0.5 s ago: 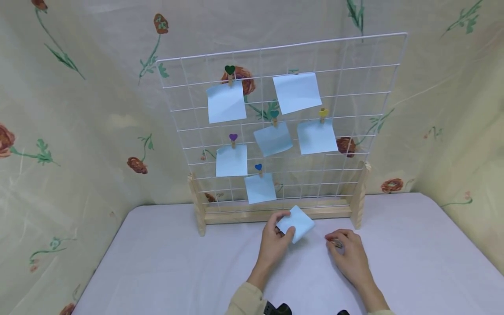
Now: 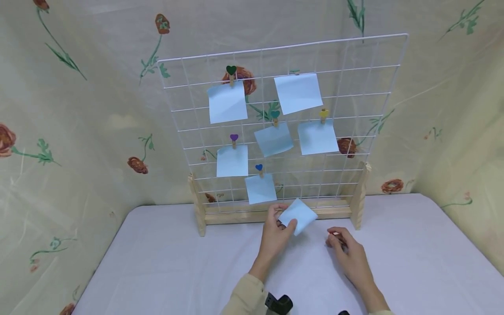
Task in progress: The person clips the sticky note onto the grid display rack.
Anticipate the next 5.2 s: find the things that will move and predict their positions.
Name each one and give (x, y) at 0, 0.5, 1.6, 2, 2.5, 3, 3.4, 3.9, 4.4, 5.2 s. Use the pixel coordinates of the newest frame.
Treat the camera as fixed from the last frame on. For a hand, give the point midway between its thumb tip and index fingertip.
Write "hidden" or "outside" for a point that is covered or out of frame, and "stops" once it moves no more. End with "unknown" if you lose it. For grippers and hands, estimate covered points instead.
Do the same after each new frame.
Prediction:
light blue sticky note: (298, 216) (302, 208) (307, 194) (307, 190) (307, 189) (309, 190) (310, 189) (307, 185) stops
wooden clip with red heart: (335, 236) (333, 234) (334, 231) (335, 227) (338, 214) (334, 201) (330, 190) (325, 185) (321, 180) (319, 172)
left hand: (298, 209) (303, 202) (307, 187) (304, 183) (305, 180) (306, 180) (307, 180) (304, 178) stops
right hand: (333, 228) (335, 227) (337, 223) (339, 220) (341, 210) (340, 195) (337, 187) (333, 183) (329, 178) (325, 170)

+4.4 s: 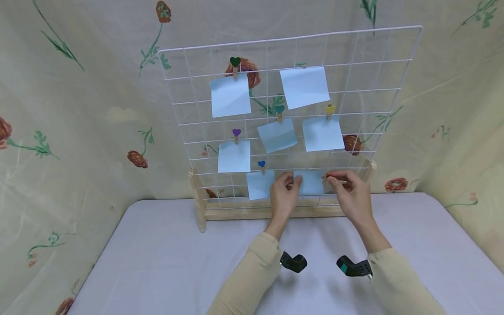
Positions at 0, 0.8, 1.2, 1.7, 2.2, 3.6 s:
wooden clip with red heart: (325, 179) (322, 170) (319, 167) (314, 168) stops
right hand: (333, 176) (329, 168) (324, 164) (320, 164) (320, 165) (324, 168)

